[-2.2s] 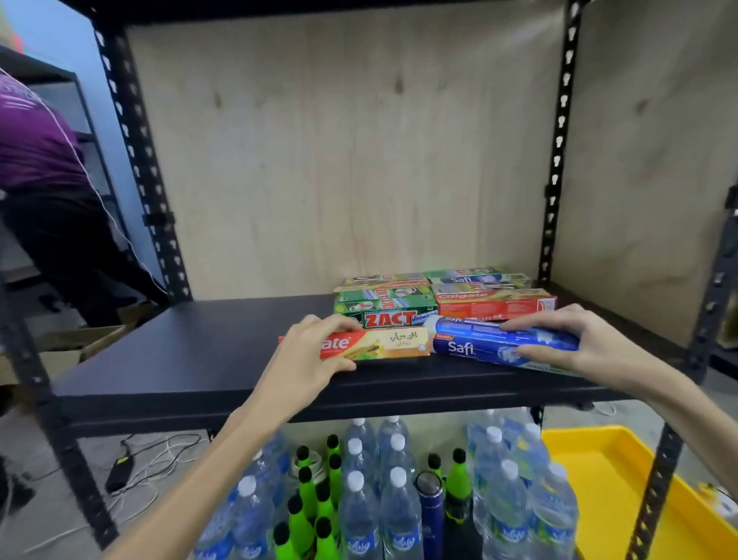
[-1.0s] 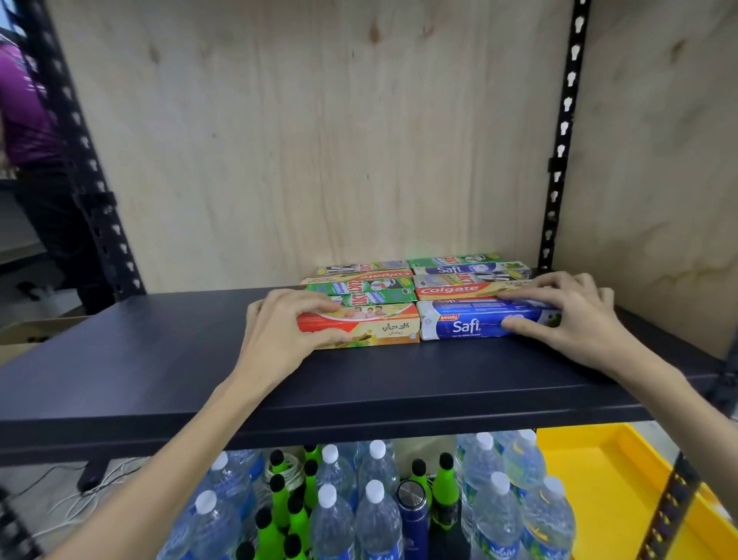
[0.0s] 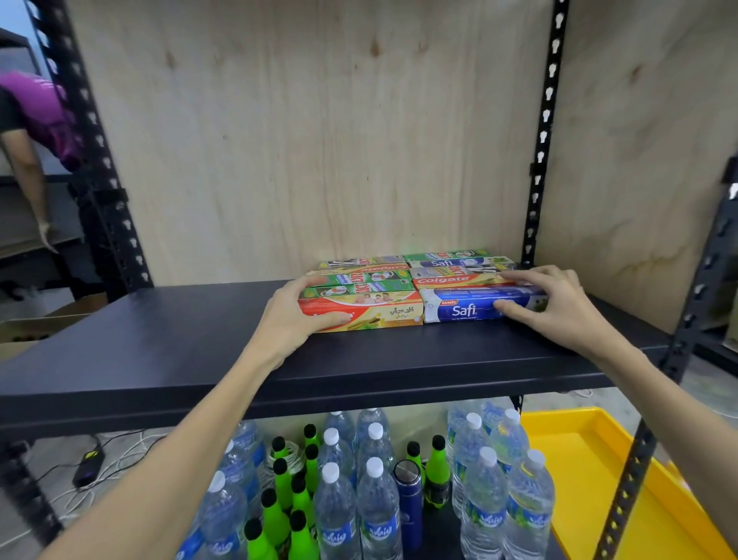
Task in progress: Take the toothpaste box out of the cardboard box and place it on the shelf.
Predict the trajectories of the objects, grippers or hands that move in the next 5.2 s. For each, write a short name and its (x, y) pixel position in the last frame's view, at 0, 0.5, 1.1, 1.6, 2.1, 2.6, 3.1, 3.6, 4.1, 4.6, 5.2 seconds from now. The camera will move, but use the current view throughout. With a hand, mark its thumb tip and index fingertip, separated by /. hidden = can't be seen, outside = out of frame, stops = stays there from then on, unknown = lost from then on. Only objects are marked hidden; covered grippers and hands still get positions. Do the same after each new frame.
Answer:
green Zact toothpaste box: hidden hidden hidden outside outside outside outside (242, 557) (259, 363) (286, 341) (287, 340)
red and cream Colgate toothpaste box: hidden hidden outside outside outside outside outside (441, 502) (455, 344) (436, 327) (431, 332)
left hand: (349, 316)/(331, 278) (350, 337)/(323, 292) outside outside outside outside outside outside/(198, 510) (240, 385)/(227, 327) (269, 363)/(272, 320) (275, 357)/(273, 300)
right hand: (499, 305)/(503, 274) (465, 340)/(471, 301) outside outside outside outside outside (468, 544)/(458, 483) (487, 318)/(469, 323) (472, 301)/(459, 301) (455, 336)/(446, 300)

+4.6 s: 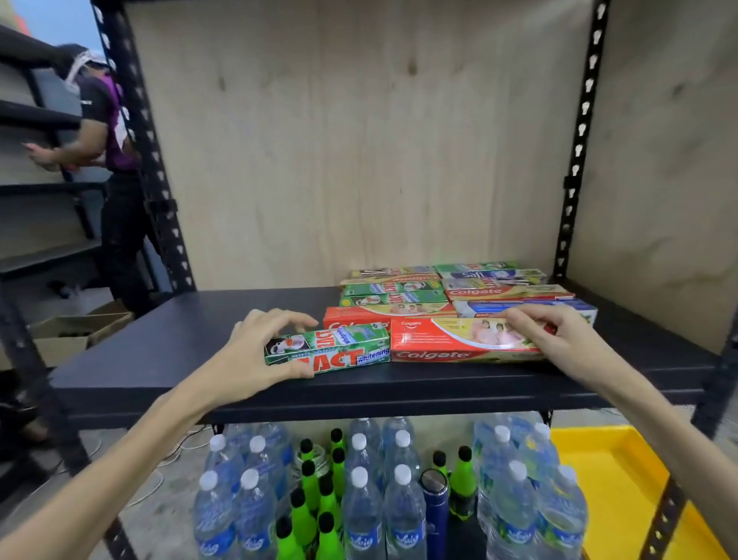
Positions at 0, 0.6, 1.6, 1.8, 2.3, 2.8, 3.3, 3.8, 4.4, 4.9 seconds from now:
green Zact toothpaste box: (329, 348) (329, 347) (387, 272) (390, 267) (389, 264) stops
red and cream Colgate toothpaste box: (470, 338) (466, 343) (480, 266) (476, 263) (475, 258) stops
left hand: (314, 369)/(315, 327) (319, 363)/(316, 309) (382, 277)/(375, 255) (387, 273)/(377, 256) (389, 270)/(368, 249) (400, 272)/(378, 250) (393, 456)/(375, 411) outside outside outside
right hand: (511, 315)/(496, 314) (492, 348)/(482, 313) (497, 270)/(492, 235) (492, 271)/(494, 233) (486, 264)/(498, 232) (470, 268)/(492, 231) (414, 458)/(430, 399) outside outside outside

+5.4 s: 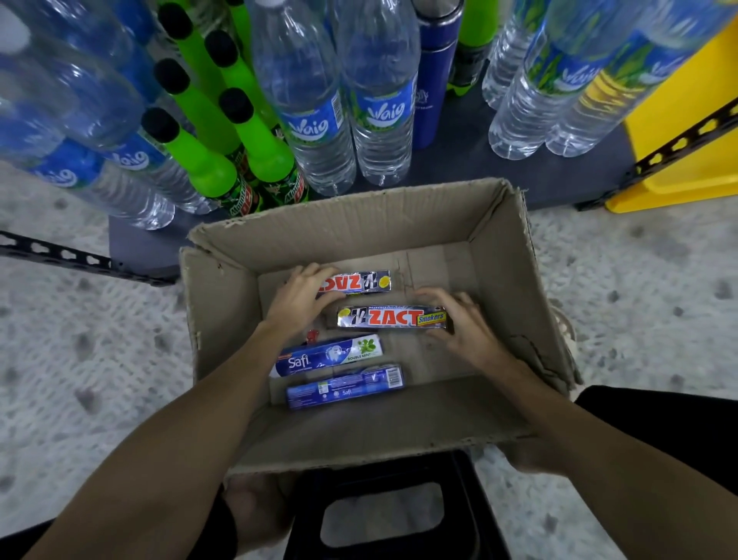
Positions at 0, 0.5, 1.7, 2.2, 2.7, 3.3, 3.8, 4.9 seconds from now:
silver Zact Smokers toothpaste box: (348, 283) (312, 260) hidden hidden hidden hidden hidden hidden
silver Zact Smokers toothpaste box: (392, 318) (387, 302) hidden hidden hidden hidden hidden hidden
left hand: (342, 291)/(335, 270) (302, 276)/(292, 246) unknown
right hand: (422, 335)/(416, 293) (437, 316)/(426, 264) unknown

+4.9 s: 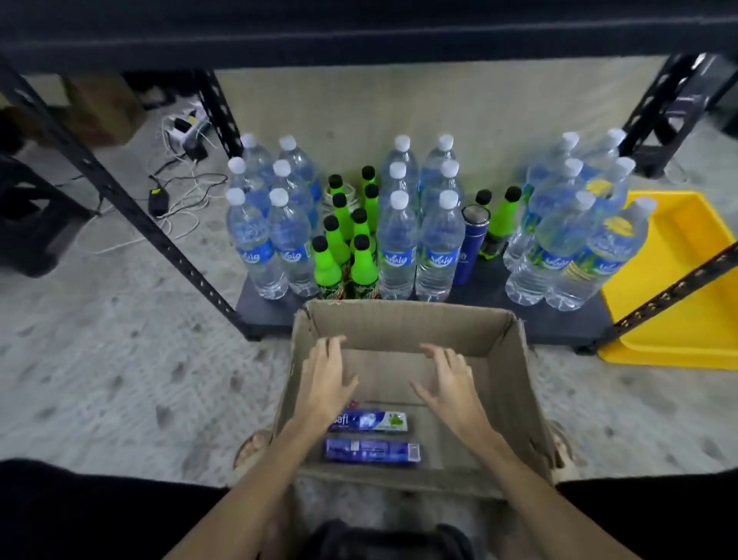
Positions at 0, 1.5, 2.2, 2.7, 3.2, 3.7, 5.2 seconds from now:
blue Safi double mint toothpaste box: hidden (356, 395) (360, 396) (366, 368) (373, 267) outside outside
slim blue Safi toothpaste box: (372, 451) (380, 438) (399, 432) (421, 413) (466, 322) (650, 77) outside
left hand: (358, 376)/(344, 340) (353, 402)/(358, 385) (347, 406)/(356, 386) (356, 375)/(359, 362) (355, 274)/(362, 251) outside outside
right hand: (411, 383)/(421, 350) (410, 450)/(404, 421) (423, 437)/(421, 416) (443, 427)/(439, 402) (510, 343)/(501, 305) outside outside

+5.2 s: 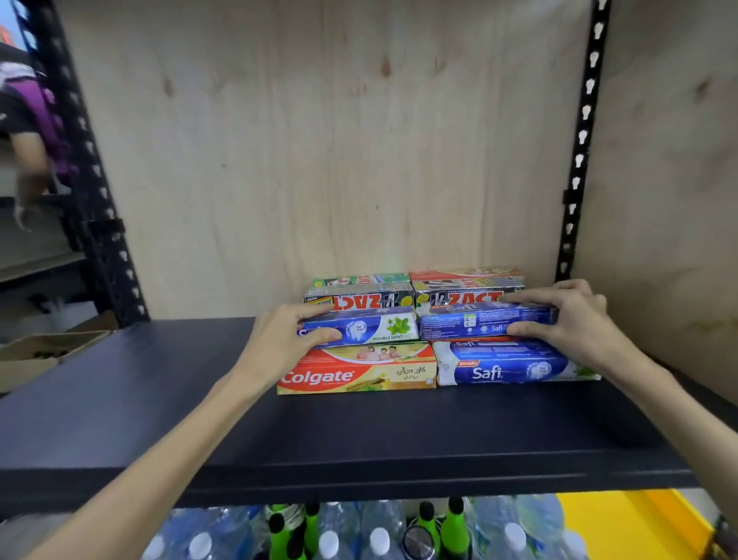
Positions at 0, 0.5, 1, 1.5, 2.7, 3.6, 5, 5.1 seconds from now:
blue Safi double mint toothpaste box: (355, 329) (361, 310) (360, 310) (364, 311) (334, 313) (184, 354) (173, 351) (172, 351)
slim blue Safi toothpaste box: (484, 322) (483, 309) (483, 309) (476, 307) (499, 300) stops
left hand: (340, 328)/(333, 299) (350, 317)/(342, 287) (349, 317)/(337, 292) (352, 317)/(343, 285) (295, 319)/(288, 296) (136, 364)/(138, 335) (136, 352)/(137, 330) (141, 369)/(139, 333)
right hand: (505, 327)/(503, 296) (494, 310)/(499, 282) (493, 311)/(500, 280) (497, 309)/(501, 278) (373, 314)/(382, 284) (234, 348)/(243, 334) (225, 357)/(242, 322) (225, 356)/(241, 325)

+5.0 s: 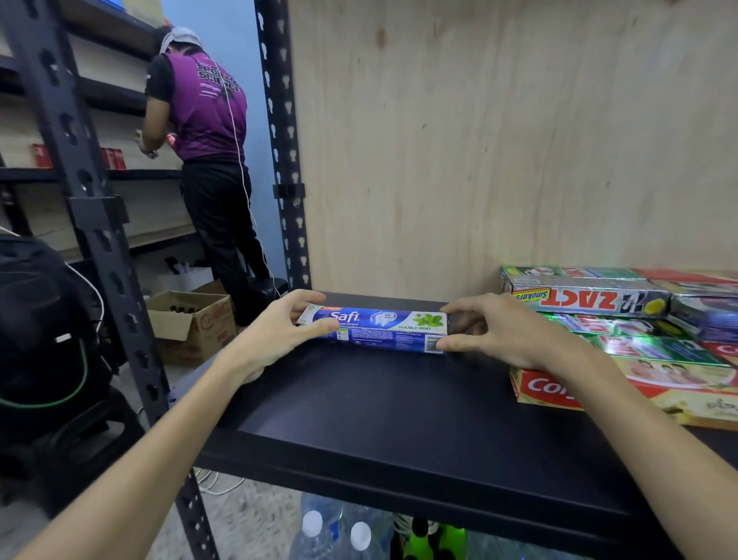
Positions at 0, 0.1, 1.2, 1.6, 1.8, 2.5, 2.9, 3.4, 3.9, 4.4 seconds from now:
blue Safi double mint toothpaste box: (374, 328) (372, 328) (350, 293) (354, 289) stops
slim blue Safi toothpaste box: (710, 315) (710, 315) (710, 315) (710, 315) (710, 315) (710, 315) (710, 315) (710, 315) (681, 317) (670, 316)
left hand: (338, 324)/(328, 300) (341, 342)/(329, 303) (327, 301)/(300, 281) (326, 298)/(312, 281) (319, 298)/(312, 281) (336, 297)/(315, 263) (413, 331)/(393, 305) (661, 325)/(624, 291) outside/(712, 297) outside/(697, 281)
right hand: (437, 344)/(439, 306) (437, 343)/(437, 308) (389, 302)/(400, 264) (399, 303)/(407, 265) (400, 305)/(409, 261) (393, 301)/(404, 255) (445, 307)/(459, 269) outside outside outside

